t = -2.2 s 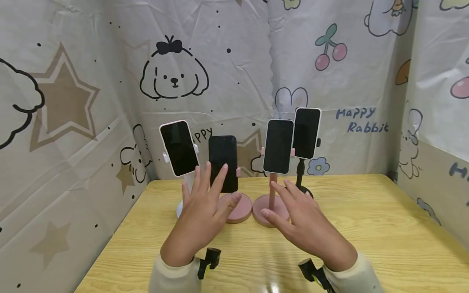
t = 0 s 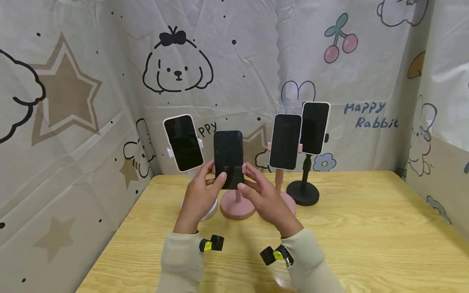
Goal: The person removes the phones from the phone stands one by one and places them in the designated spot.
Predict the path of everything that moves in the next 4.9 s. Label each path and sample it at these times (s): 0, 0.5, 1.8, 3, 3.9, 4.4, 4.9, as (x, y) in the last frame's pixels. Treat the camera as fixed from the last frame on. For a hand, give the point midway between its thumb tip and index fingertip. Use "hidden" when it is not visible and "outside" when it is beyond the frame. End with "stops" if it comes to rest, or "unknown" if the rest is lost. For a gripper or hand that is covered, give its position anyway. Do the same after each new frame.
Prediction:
black phone in dark case: (229, 160) (231, 162) (238, 174) (249, 186) (266, 197) (274, 201) (274, 201)
short pink phone stand: (237, 198) (238, 200) (238, 211) (252, 228) (266, 241) (272, 245) (273, 246)
left hand: (217, 166) (217, 167) (222, 179) (232, 191) (246, 204) (254, 207) (252, 208)
right hand: (238, 174) (242, 173) (246, 179) (257, 191) (275, 203) (282, 207) (283, 208)

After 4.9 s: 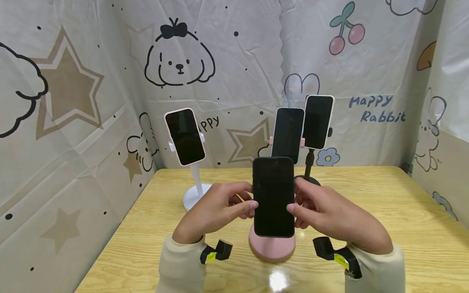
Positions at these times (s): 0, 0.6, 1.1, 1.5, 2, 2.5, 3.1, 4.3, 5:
black phone in dark case: (273, 197) (277, 196) (283, 196) (280, 196) (280, 197) (279, 198) (280, 198) (281, 203) (283, 204)
short pink phone stand: (272, 241) (274, 240) (276, 241) (276, 240) (274, 240) (275, 241) (275, 240) (276, 247) (278, 249)
left hand: (252, 203) (255, 202) (258, 208) (255, 209) (254, 206) (256, 205) (252, 208) (257, 207) (262, 202)
right hand: (283, 204) (288, 203) (271, 178) (267, 181) (266, 181) (266, 183) (268, 183) (268, 187) (271, 189)

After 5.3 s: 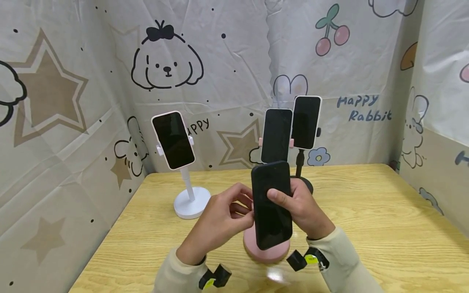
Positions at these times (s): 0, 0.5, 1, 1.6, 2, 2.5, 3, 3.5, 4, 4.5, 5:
black phone in dark case: (272, 205) (273, 205) (277, 208) (288, 188) (301, 186) (318, 181) (327, 174) (335, 171) (337, 203) (354, 230) (363, 232)
short pink phone stand: (267, 251) (267, 250) (268, 250) (268, 233) (268, 231) (263, 227) (243, 215) (234, 200) (229, 194) (228, 190) (230, 187)
left hand: (251, 205) (253, 207) (254, 209) (251, 208) (257, 207) (249, 202) (228, 185) (219, 174) (210, 167) (209, 165) (212, 163)
right hand: (259, 189) (261, 191) (265, 194) (287, 171) (293, 170) (306, 163) (316, 158) (323, 157) (322, 192) (341, 223) (349, 224)

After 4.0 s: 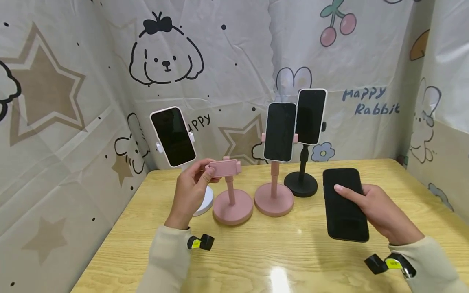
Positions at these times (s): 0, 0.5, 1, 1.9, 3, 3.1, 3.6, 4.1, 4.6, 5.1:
black phone in dark case: (345, 203) (360, 230) (371, 231) (372, 236) (374, 244) stops
short pink phone stand: (231, 192) (230, 188) (235, 183) (232, 185) (230, 187) (230, 186) (224, 187) stops
white phone stand: (205, 199) (205, 199) (205, 199) (205, 199) (205, 199) (205, 199) (205, 199) (205, 199) (205, 199) (188, 183)
left hand: (211, 165) (210, 162) (213, 161) (213, 161) (212, 161) (211, 161) (188, 156) (153, 154) (159, 148) (160, 143)
right hand: (327, 190) (346, 221) (355, 222) (372, 226) (375, 223) (375, 221) (370, 221) (370, 213) (312, 182) (253, 175)

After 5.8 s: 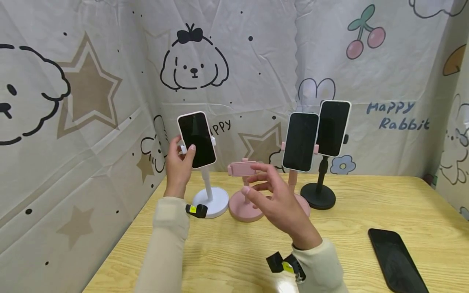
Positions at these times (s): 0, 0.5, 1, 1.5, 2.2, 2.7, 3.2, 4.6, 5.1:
phone in light pink case: (197, 141) (194, 144) (196, 164) (213, 184) (278, 186) (282, 186) (286, 185) (293, 183) (293, 184)
white phone stand: (207, 185) (204, 189) (209, 214) (225, 236) (277, 240) (281, 239) (283, 239) (289, 238) (288, 238)
left hand: (185, 141) (182, 145) (186, 164) (204, 178) (265, 181) (269, 182) (263, 190) (266, 189) (268, 190)
right hand: (241, 177) (238, 180) (232, 187) (226, 188) (276, 187) (280, 187) (284, 187) (282, 169) (282, 169)

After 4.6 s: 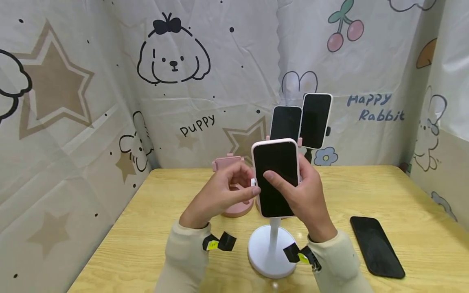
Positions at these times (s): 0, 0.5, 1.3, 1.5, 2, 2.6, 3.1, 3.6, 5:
phone in light pink case: (277, 178) (277, 179) (276, 180) (276, 180) (278, 180) (280, 181) (278, 179) (278, 181) (279, 188)
right hand: (266, 164) (266, 164) (266, 164) (267, 165) (270, 163) (276, 164) (272, 161) (272, 165) (274, 171)

